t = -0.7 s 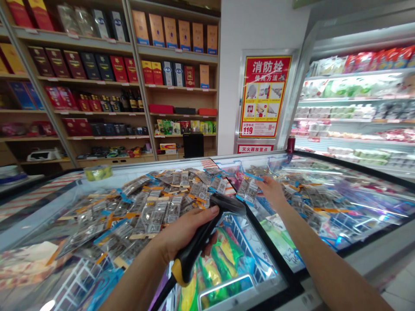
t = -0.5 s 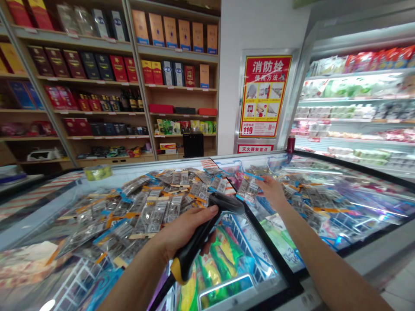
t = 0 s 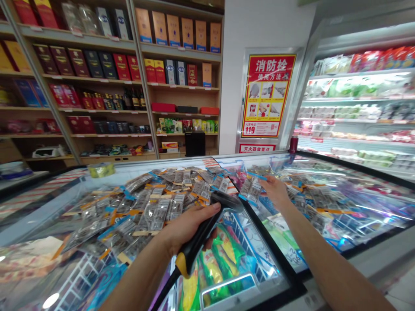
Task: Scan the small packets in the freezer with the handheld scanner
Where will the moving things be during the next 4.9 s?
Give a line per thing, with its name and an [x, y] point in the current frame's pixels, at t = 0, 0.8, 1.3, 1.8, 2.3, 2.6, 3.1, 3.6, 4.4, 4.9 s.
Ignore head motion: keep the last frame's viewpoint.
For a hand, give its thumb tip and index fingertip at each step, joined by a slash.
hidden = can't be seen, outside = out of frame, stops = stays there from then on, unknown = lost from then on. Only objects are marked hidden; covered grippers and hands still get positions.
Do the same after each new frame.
black and yellow handheld barcode scanner: [206, 227] [209, 229] [196, 215] [181, 208] [179, 206] [180, 207] [194, 216] [198, 218] [194, 215] [175, 206]
small clear packet with blue ends: [251, 187] [253, 189] [268, 183] hidden hidden hidden hidden hidden hidden hidden
small clear packet with blue ends: [222, 184] [222, 184] [222, 184] [222, 184] [218, 181] [219, 185] [241, 184] [240, 182] [242, 181] [279, 168]
left hand: [221, 204]/[218, 224] [223, 203]/[222, 223] [209, 194]/[208, 215] [190, 186]/[193, 205] [185, 186]/[189, 205] [186, 186]/[190, 207] [204, 195]/[206, 214] [208, 195]/[212, 216] [205, 192]/[208, 213] [183, 184]/[188, 201]
right hand: [259, 180]/[260, 181] [260, 180]/[262, 181] [274, 176]/[277, 178] unknown

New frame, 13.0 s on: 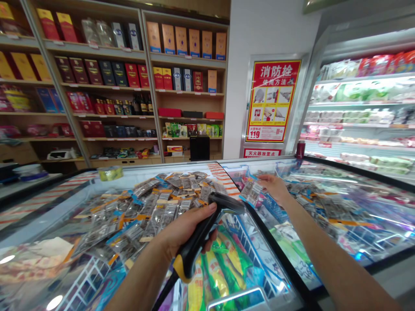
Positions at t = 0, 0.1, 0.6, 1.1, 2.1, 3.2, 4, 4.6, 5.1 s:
black and yellow handheld barcode scanner: [204, 227] [204, 227] [205, 228] [207, 230] [205, 229] [175, 213] [181, 222] [191, 229] [191, 228]
small clear packet with blue ends: [252, 190] [253, 190] [253, 191] [254, 191] [253, 192] [282, 175] hidden hidden hidden
left hand: [217, 204]/[218, 226] [217, 204]/[218, 227] [217, 204]/[220, 225] [220, 206]/[221, 226] [217, 205]/[219, 225] [187, 192]/[190, 210] [193, 198]/[196, 218] [204, 206]/[207, 226] [206, 207]/[207, 226]
right hand: [257, 181]/[258, 179] [258, 182]/[258, 179] [258, 181]/[259, 179] [260, 181]/[261, 179] [258, 182]/[260, 179] [286, 179]/[284, 179] unknown

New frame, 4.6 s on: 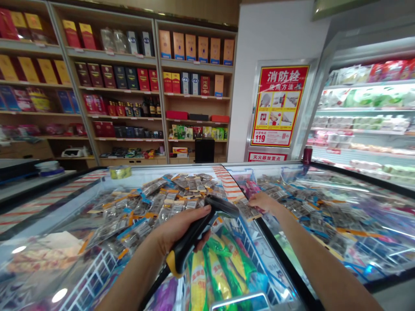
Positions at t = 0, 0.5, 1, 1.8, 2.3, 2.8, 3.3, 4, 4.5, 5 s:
black and yellow handheld barcode scanner: [198, 229] [198, 228] [199, 226] [207, 228] [203, 224] [184, 215] [180, 214] [183, 220] [195, 227] [197, 227]
small clear packet with tan ends: [247, 207] [250, 207] [249, 191] [247, 189] [248, 189] hidden hidden hidden hidden hidden
left hand: [210, 207]/[213, 227] [212, 208]/[213, 227] [213, 205]/[213, 225] [217, 202]/[220, 223] [212, 199]/[215, 221] [194, 194]/[197, 212] [191, 193]/[193, 212] [197, 198]/[197, 217] [209, 205]/[208, 228] [211, 205]/[210, 228]
right hand: [248, 204]/[251, 207] [254, 200]/[257, 201] [256, 186]/[258, 186] stops

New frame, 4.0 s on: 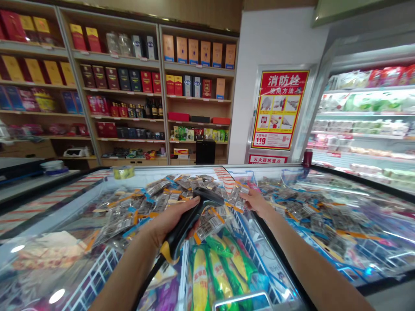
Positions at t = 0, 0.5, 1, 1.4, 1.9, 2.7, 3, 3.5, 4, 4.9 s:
black and yellow handheld barcode scanner: [188, 219] [200, 226] [202, 225] [202, 225] [204, 224] [208, 228] [209, 228] [192, 218] [179, 214] [176, 218]
small clear packet with orange ends: hidden [246, 192] [250, 191] [249, 191] [247, 188] [247, 191] [247, 191] [261, 192] hidden hidden
left hand: [201, 198]/[201, 217] [213, 205]/[212, 227] [215, 205]/[215, 227] [214, 204]/[215, 226] [214, 203]/[216, 222] [221, 208]/[220, 226] [220, 206]/[221, 225] [204, 198]/[204, 217] [190, 195]/[191, 214] [188, 197]/[190, 218]

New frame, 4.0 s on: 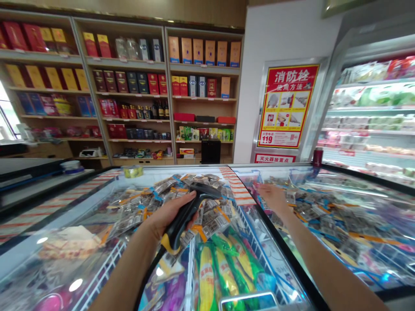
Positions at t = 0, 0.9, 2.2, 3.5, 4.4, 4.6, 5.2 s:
black and yellow handheld barcode scanner: [185, 212] [183, 215] [212, 236] [215, 236] [187, 214] [186, 214] [184, 213]
small clear packet with orange ends: hidden [220, 207] [260, 201] [260, 202] hidden hidden hidden
left hand: [196, 193]/[197, 212] [194, 195]/[196, 215] [228, 217]/[222, 237] [228, 215]/[228, 234] [195, 195]/[200, 212] [193, 196]/[197, 213] [192, 195]/[195, 211]
right hand: [259, 189]/[259, 188] [224, 204]/[228, 201] [264, 186]/[262, 186] [262, 186]/[260, 187] unknown

